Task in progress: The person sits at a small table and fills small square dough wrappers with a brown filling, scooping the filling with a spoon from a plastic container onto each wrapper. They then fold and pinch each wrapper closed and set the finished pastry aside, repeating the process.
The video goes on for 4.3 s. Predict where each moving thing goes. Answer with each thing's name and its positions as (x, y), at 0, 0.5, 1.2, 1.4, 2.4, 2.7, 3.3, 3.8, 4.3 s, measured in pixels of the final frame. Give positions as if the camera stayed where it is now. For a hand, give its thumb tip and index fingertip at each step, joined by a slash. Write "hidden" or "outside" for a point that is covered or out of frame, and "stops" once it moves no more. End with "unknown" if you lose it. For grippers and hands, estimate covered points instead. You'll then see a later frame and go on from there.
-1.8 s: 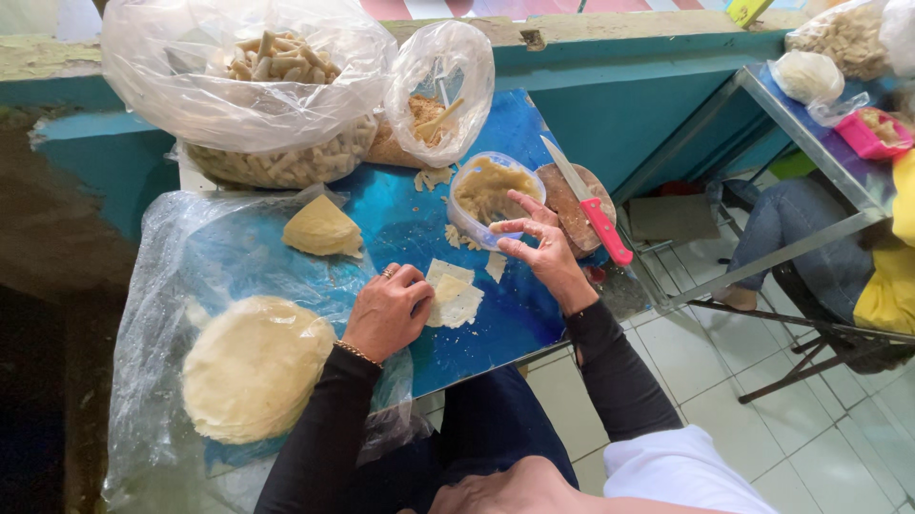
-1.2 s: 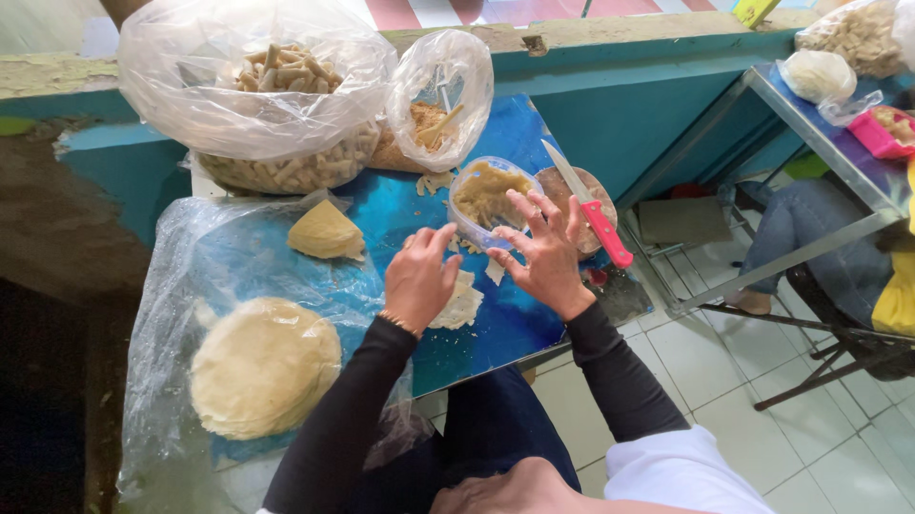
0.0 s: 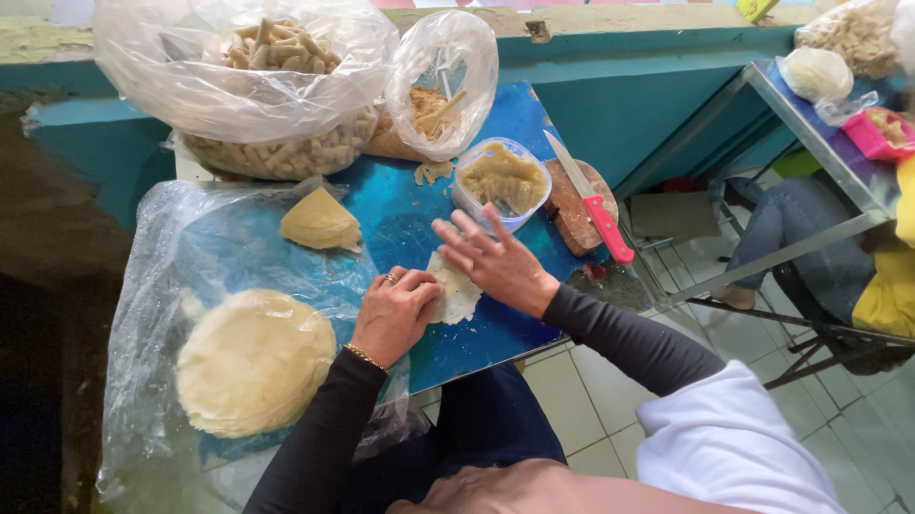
small spoon: (440, 113) (440, 113) (440, 113) (440, 113) (448, 105) (461, 190) (462, 294) (479, 228) (425, 98)
left hand: (435, 302)/(436, 296) (430, 300)/(428, 298) (426, 300)/(424, 298) (426, 299)/(423, 296) (420, 289)/(419, 286) (406, 271)/(406, 260) (439, 306)/(439, 274) (445, 310)/(447, 295) (424, 320)/(416, 308)
right hand: (464, 262)/(442, 243) (470, 267)/(457, 258) (494, 226)/(496, 218) (490, 221)/(497, 216) (459, 98)/(459, 104) (474, 184)/(475, 182) (497, 295)/(478, 280) (508, 228)/(496, 215) (422, 118)/(417, 117)

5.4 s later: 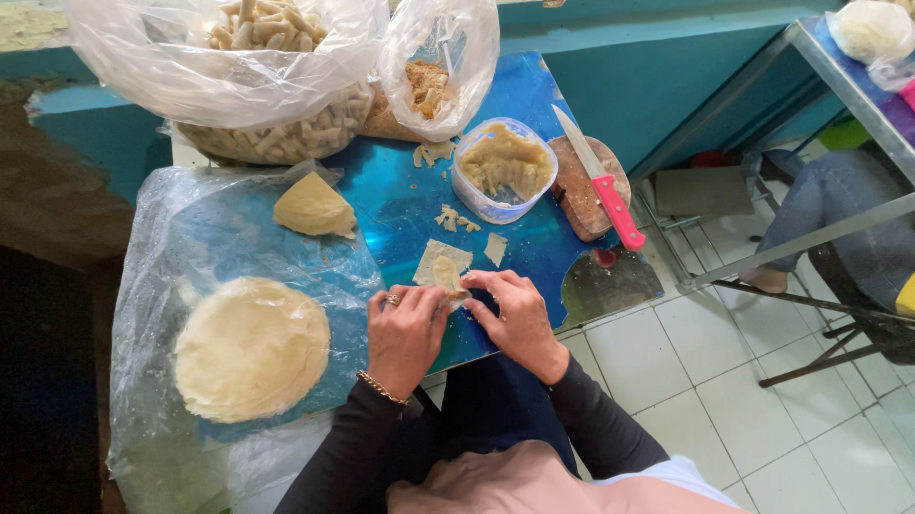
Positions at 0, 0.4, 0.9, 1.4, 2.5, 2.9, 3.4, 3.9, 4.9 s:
left hand: (447, 309)/(443, 297) (441, 302)/(447, 297) (452, 316)/(450, 314) (448, 321)/(440, 320) (443, 323)/(439, 319) (440, 318)/(436, 316) (442, 314)/(435, 296) (439, 292)/(430, 292) (413, 283)/(413, 267)
right hand: (468, 303)/(467, 282) (463, 313)/(459, 290) (468, 314)/(471, 308) (463, 318)/(461, 312) (451, 320)/(451, 312) (453, 318)/(452, 309) (456, 305)/(451, 292) (466, 300)/(464, 270) (497, 212)/(496, 199)

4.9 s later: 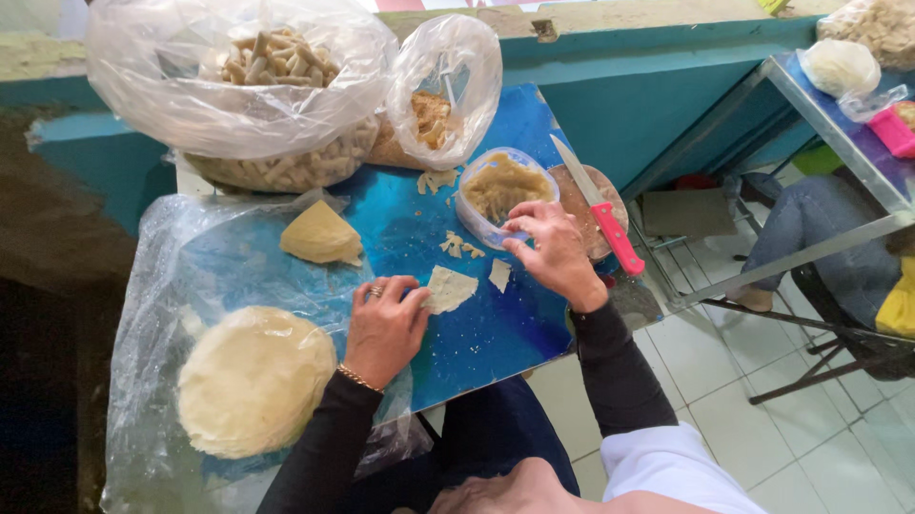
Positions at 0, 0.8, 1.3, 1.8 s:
right hand: (507, 242)/(506, 230) (495, 241)/(474, 226) (488, 269)/(469, 251) (496, 259)/(494, 231)

